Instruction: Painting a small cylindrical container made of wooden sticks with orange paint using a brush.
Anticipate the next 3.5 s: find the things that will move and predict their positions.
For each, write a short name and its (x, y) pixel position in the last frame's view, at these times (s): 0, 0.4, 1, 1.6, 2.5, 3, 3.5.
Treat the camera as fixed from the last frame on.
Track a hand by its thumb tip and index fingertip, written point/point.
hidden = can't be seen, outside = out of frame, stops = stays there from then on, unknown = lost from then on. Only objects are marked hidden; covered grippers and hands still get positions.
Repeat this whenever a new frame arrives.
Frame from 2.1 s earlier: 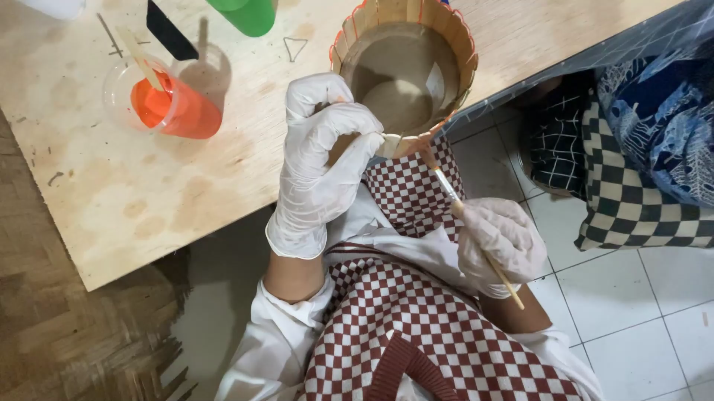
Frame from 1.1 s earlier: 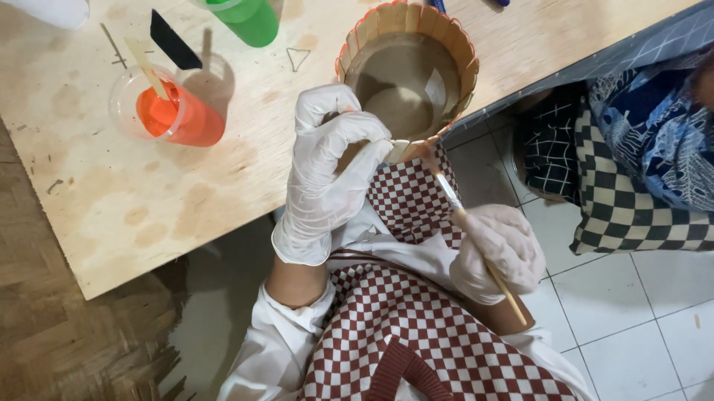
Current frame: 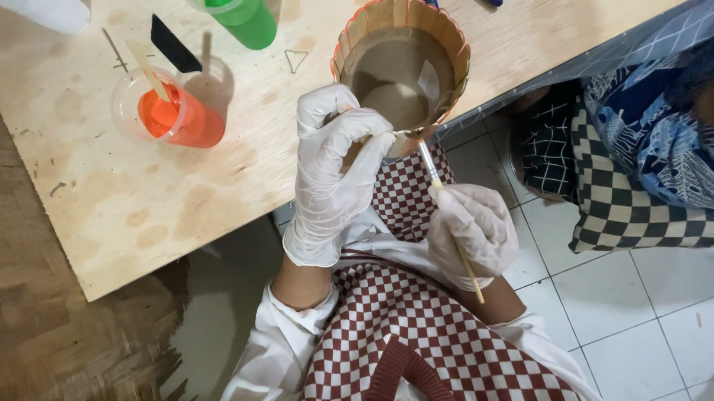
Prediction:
wooden-handled paintbrush: (448, 216) (465, 220) (456, 210) (475, 228) (459, 216) (465, 221) (458, 226)
right hand: (439, 205)/(439, 200) (446, 204)/(450, 198) (450, 216)/(454, 209) (450, 200)/(447, 195) (461, 210)/(450, 200) (462, 223)/(464, 219) (458, 216)/(453, 217)

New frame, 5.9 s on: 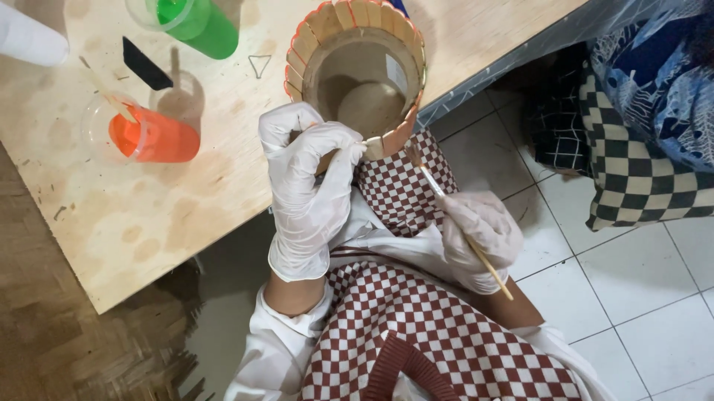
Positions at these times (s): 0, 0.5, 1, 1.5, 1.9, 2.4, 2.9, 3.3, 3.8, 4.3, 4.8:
wooden-handled paintbrush: (457, 222) (463, 199) (467, 191) (482, 175) (510, 149) (527, 143) (495, 151) (470, 167) (446, 212) (520, 204) (524, 177)
right hand: (454, 209)/(458, 243) (456, 197)/(450, 204) (454, 169)/(437, 185) (449, 169)/(449, 159) (488, 149)/(487, 143) (509, 138)/(497, 137) (475, 154)/(470, 146) (449, 159)/(445, 154) (452, 200)/(441, 189) (490, 205)/(500, 200) (467, 157)/(459, 153)

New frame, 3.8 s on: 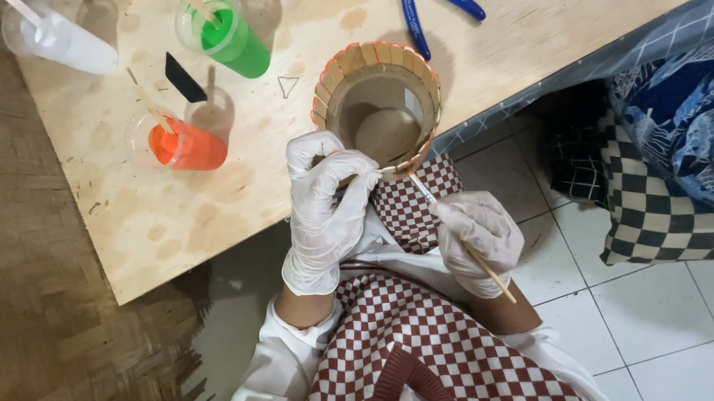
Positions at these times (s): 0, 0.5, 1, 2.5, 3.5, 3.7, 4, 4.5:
wooden-handled paintbrush: (459, 233) (531, 233) (536, 208) (557, 161) (491, 224) (476, 233) (472, 235) (483, 240)
right hand: (465, 222)/(455, 211) (502, 231)/(512, 228) (483, 184)/(474, 179) (516, 148)/(507, 160) (455, 202)/(469, 202) (447, 211)/(457, 212) (437, 207)/(443, 211) (445, 195)/(447, 206)

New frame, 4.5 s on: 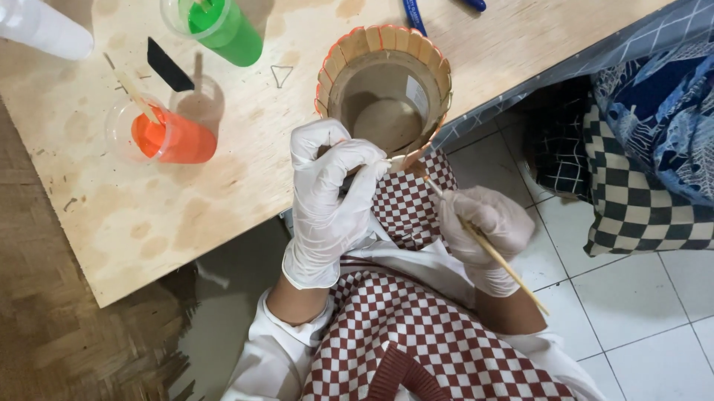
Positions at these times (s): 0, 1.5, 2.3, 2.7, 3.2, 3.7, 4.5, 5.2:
wooden-handled paintbrush: (476, 235) (554, 179) (529, 182) (501, 213) (490, 223) (477, 222) (485, 237) (495, 229)
right hand: (439, 191)/(441, 202) (518, 152)/(534, 173) (497, 152)/(506, 166) (463, 203)/(464, 202) (475, 210)/(484, 229) (463, 197)/(458, 208) (461, 225)/(462, 244) (465, 227)/(467, 218)

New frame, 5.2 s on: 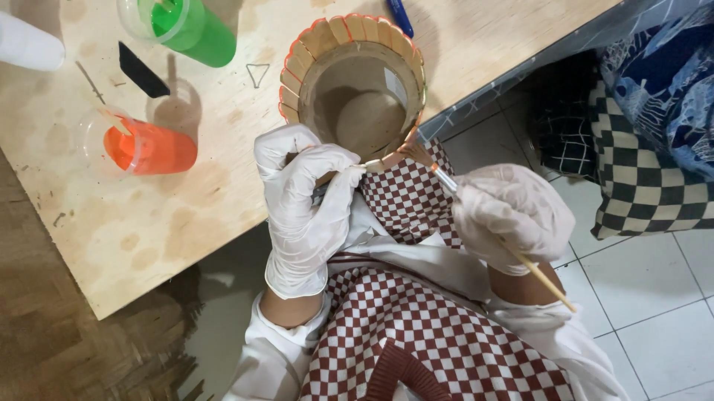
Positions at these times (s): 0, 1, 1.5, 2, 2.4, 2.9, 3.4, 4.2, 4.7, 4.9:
wooden-stick cylindrical container, partly orange: (353, 94) (345, 98) (342, 100) (336, 99) (341, 98) (345, 105) (323, 94) (337, 135) stops
wooden-handled paintbrush: (485, 224) (483, 193) (483, 180) (484, 218) (460, 218) (445, 223) (515, 230) (447, 305) (69, 115) (7, 116)
left hand: (355, 159)/(353, 158) (351, 166)/(347, 162) (350, 165)/(345, 162) (343, 166)/(338, 163) (346, 164)/(342, 160) (315, 167)/(312, 152) (325, 167)/(325, 153) (307, 250)/(267, 227) (131, 256)/(109, 247) (128, 250)/(113, 241)
right hand: (454, 223)/(456, 213) (464, 169)/(459, 170) (463, 151)/(455, 159) (478, 184)/(467, 198) (448, 177)/(439, 197) (419, 188)/(418, 203) (474, 188)/(480, 186) (343, 213)/(303, 251) (72, 141)/(76, 156) (40, 156)/(30, 157)

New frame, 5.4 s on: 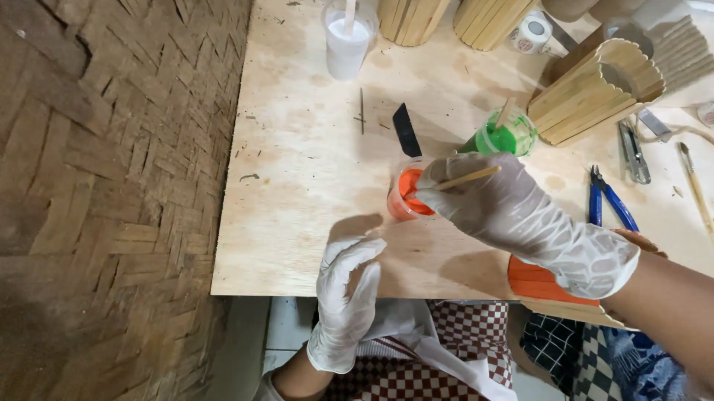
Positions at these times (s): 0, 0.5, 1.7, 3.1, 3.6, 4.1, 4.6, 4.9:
wooden-stick cylindrical container, partly orange: (563, 284) (563, 284) (563, 284) (564, 260) (561, 261) stops
wooden-handled paintbrush: (454, 183) (502, 159) (550, 156) (626, 378) (599, 371) outside (582, 388) (627, 396)
left hand: (374, 261)/(379, 245) (377, 260)/(381, 244) (376, 257)/(382, 243) (589, 334)/(611, 326) (590, 331)/(605, 323) (589, 331)/(601, 321) (590, 334)/(601, 323) (586, 327)/(596, 320)
right hand: (435, 180)/(457, 202) (457, 164)/(470, 187) (497, 168)/(491, 182) (623, 367)/(621, 374) (583, 344)/(585, 350) (609, 373)/(615, 364) (569, 358)/(566, 356) (621, 368)/(611, 366)

